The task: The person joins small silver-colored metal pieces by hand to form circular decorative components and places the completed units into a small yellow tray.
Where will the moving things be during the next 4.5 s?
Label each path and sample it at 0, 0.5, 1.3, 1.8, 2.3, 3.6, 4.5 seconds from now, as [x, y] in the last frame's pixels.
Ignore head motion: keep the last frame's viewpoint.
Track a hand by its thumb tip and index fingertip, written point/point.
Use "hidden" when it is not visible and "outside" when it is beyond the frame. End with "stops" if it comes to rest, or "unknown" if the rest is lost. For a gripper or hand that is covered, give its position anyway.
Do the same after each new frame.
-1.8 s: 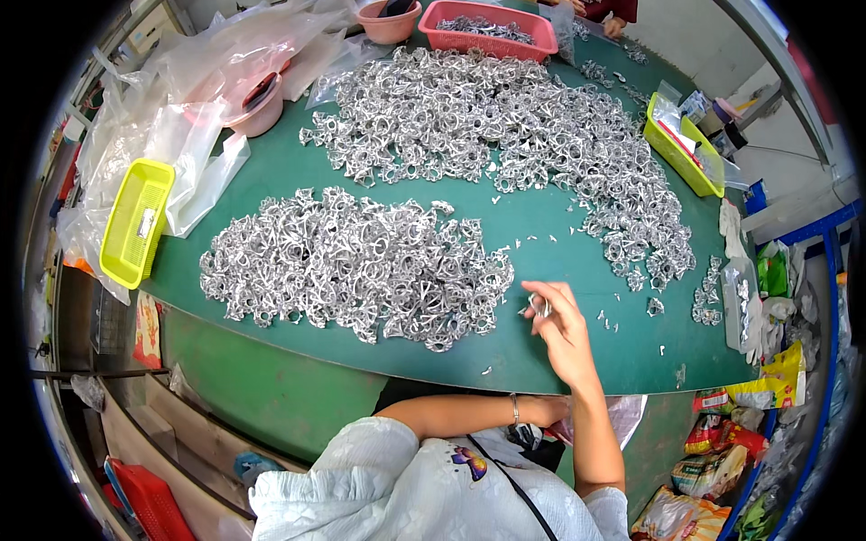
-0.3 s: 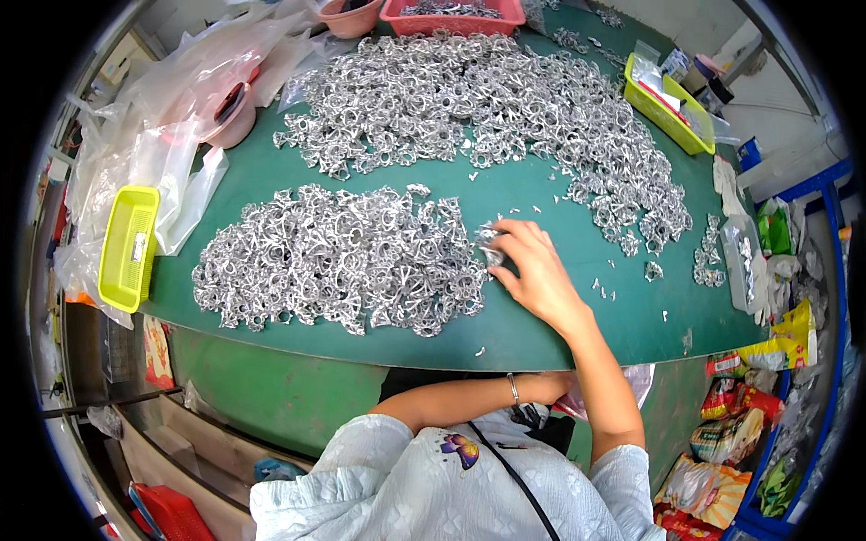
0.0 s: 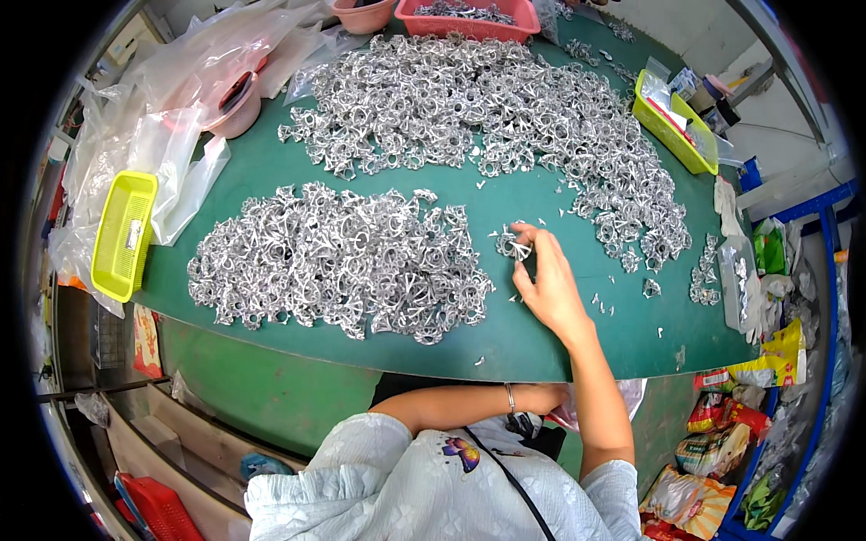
clear pinkish plastic bag: [625, 399] [590, 411] [620, 400] [618, 401] [580, 414] [624, 398] [593, 410]
bunch of silver rings: [513, 245] [614, 344] hidden hidden hidden hidden hidden
bunch of silver rings: hidden hidden [478, 280] [529, 302] [557, 332] hidden hidden
left hand: [579, 400]/[582, 407] [551, 404]/[563, 402] [569, 406]/[565, 410] [574, 404]/[579, 408] [580, 401]/[588, 408] [573, 409]/[578, 409] [555, 409]/[560, 406]
right hand: [519, 266]/[522, 235] [607, 346]/[608, 340] [491, 295]/[481, 276] [526, 299]/[523, 275] [555, 350]/[558, 324] [476, 270]/[471, 249] [606, 422]/[612, 407]

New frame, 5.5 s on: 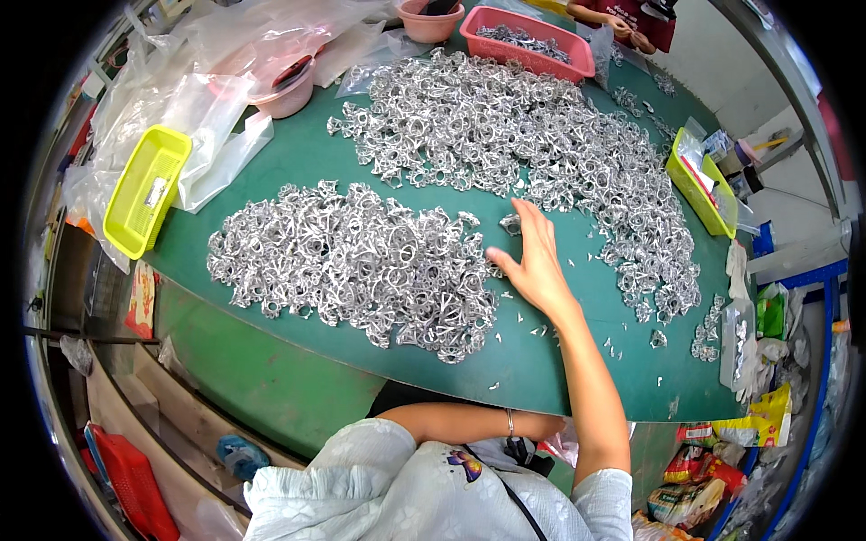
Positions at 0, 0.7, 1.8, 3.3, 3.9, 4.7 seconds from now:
clear pinkish plastic bag: [566, 441] [573, 448] [611, 435] [581, 444] [568, 439] [582, 447]
bunch of silver rings: [511, 225] [587, 327] hidden hidden hidden hidden
bunch of silver rings: hidden hidden [503, 317] [585, 445] hidden hidden
bunch of silver rings: hidden hidden hidden [526, 294] [521, 291] [597, 421]
right hand: [494, 246]/[510, 211] [594, 332]/[587, 313] [502, 330]/[509, 298] [583, 446]/[588, 434] [535, 309]/[525, 279] [599, 425]/[595, 398]

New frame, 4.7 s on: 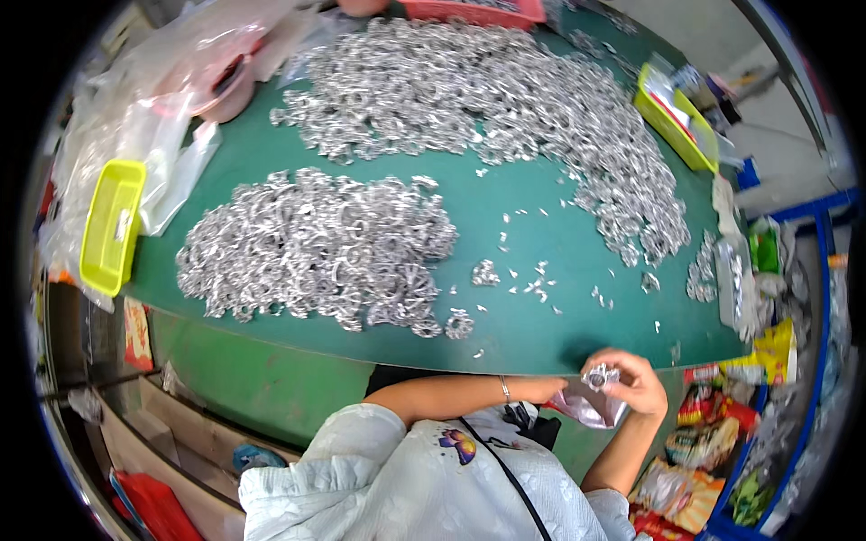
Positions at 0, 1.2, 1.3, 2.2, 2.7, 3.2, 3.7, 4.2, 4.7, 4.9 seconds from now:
clear pinkish plastic bag: [587, 404] [606, 397] [606, 397] [584, 404] [577, 404] [575, 406] [575, 403] [572, 406] [591, 405] [582, 403]
bunch of silver rings: [459, 325] [465, 324] [468, 321] [602, 402] hidden hidden hidden hidden hidden hidden
bunch of silver rings: hidden hidden hidden hidden hidden [490, 244] [532, 257] [568, 280] [618, 399] hidden
left hand: [566, 392]/[572, 401] [564, 382]/[574, 377] [564, 383]/[573, 377] [554, 397]/[557, 394] [564, 395]/[565, 396] [568, 389]/[571, 393] [565, 391]/[567, 404] [559, 399]/[564, 398] [556, 397]/[560, 395] [553, 395]/[557, 392]
right hand: [600, 383]/[594, 356] [474, 340]/[459, 313] [477, 338]/[465, 317] [597, 410]/[599, 390] [519, 358]/[516, 328] [496, 264]/[495, 231] [539, 268]/[543, 233] [589, 275]/[575, 252] [617, 406]/[612, 395] [591, 395]/[596, 383]

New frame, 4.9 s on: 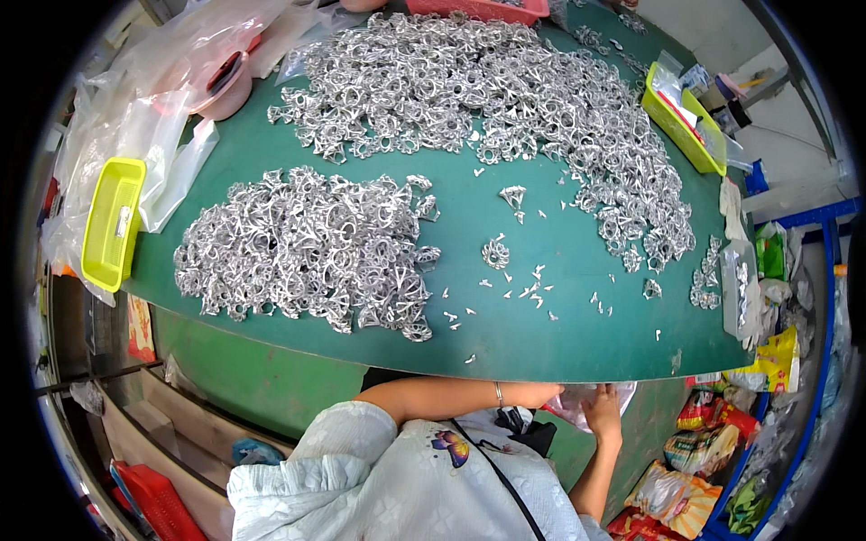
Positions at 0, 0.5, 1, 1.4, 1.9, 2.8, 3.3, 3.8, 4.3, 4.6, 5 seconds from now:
clear pinkish plastic bag: [579, 404] [613, 393] [571, 401] [581, 402] [583, 400] [564, 401] [564, 400] [577, 403] [585, 396] [569, 399] [567, 402]
bunch of silver rings: [495, 253] [495, 253] [509, 202] [607, 294] [612, 395] hidden hidden hidden hidden hidden hidden
bunch of silver rings: hidden hidden hidden hidden hidden [444, 257] [435, 219] [603, 404] hidden hidden hidden
bunch of silver rings: hidden hidden hidden hidden hidden hidden [422, 185] [422, 185] [422, 185] [422, 185] [453, 193]
left hand: [550, 396]/[554, 393] [561, 398]/[561, 402] [553, 394]/[557, 391] [553, 395]/[559, 394] [543, 394]/[557, 395] [568, 403]/[577, 398] [570, 400]/[579, 396] [557, 399]/[565, 397] [558, 400]/[563, 401] [557, 399]/[567, 397] [559, 401]/[560, 400]
right hand: [588, 397]/[594, 385] [502, 275]/[512, 242] [504, 210]/[512, 186] [632, 289]/[614, 264] [627, 399]/[621, 384] [457, 256]/[450, 243] [448, 226]/[438, 200] [605, 395]/[596, 381] [573, 408]/[573, 405] [510, 277]/[507, 254] [454, 210]/[453, 176]

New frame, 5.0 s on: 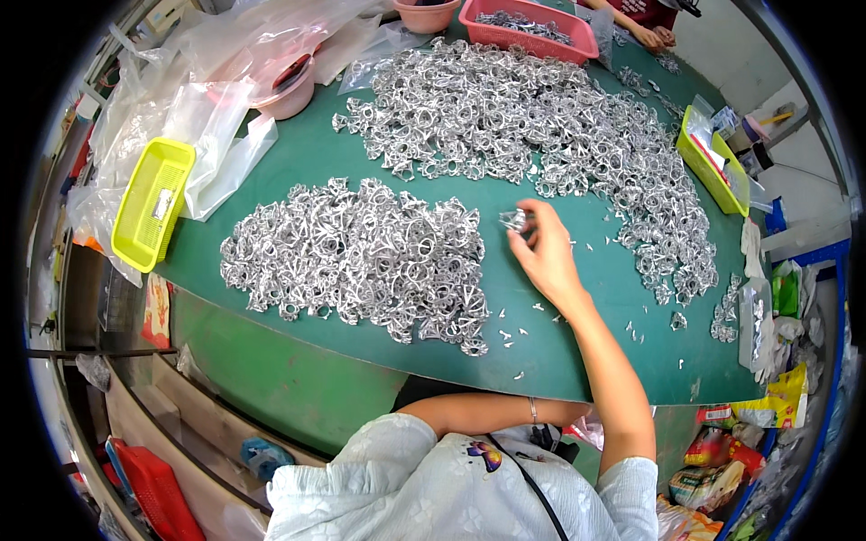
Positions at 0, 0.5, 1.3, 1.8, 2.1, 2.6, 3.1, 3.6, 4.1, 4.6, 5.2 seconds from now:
clear pinkish plastic bag: [587, 429] [635, 420] [592, 428] [600, 427] [626, 426] [629, 429] [624, 429] [593, 431] [618, 427] stops
bunch of silver rings: [516, 220] [490, 299] [627, 413] hidden hidden hidden hidden hidden hidden hidden hidden
bunch of silver rings: hidden hidden [486, 307] [486, 307] [486, 307] [508, 317] [501, 324] [645, 413] hidden hidden hidden
right hand: [515, 236]/[516, 205] [470, 312]/[483, 279] [628, 422]/[626, 398] [593, 425]/[599, 413] [535, 375]/[535, 348] [516, 312]/[511, 287] [488, 317]/[491, 310] [653, 400]/[641, 397] [591, 416]/[598, 412] [478, 356]/[484, 339] [456, 348]/[467, 332]

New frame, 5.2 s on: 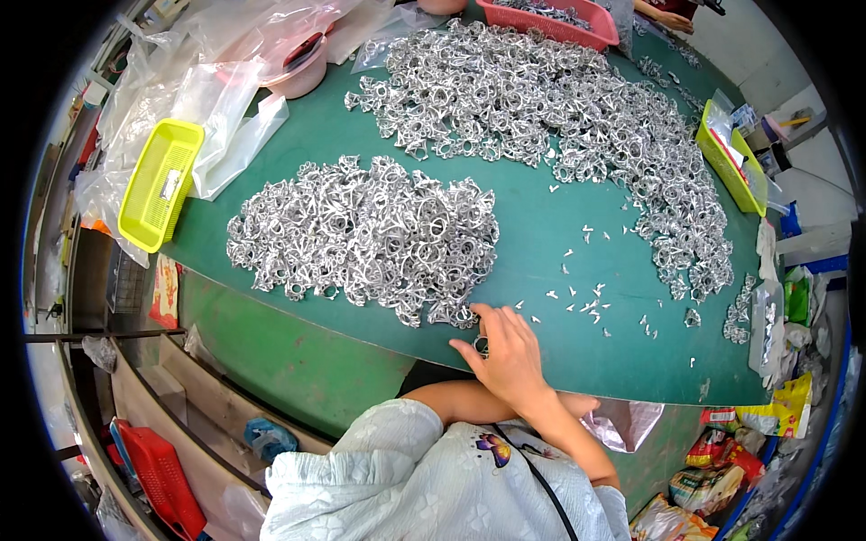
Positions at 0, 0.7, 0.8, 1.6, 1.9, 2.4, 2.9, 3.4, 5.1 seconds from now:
bunch of silver rings: [482, 342] [584, 333] [594, 342] hidden hidden hidden hidden hidden hidden
bunch of silver rings: hidden [479, 314] [479, 314] [479, 314] [479, 314] [476, 302] [567, 307] [662, 428] hidden
right hand: [466, 333]/[478, 318] [596, 314]/[578, 313] [605, 325]/[587, 322] [605, 421]/[608, 410] [487, 334]/[498, 299] [474, 319]/[476, 290] [560, 319]/[567, 296] [678, 423]/[665, 414] [593, 438]/[574, 439]

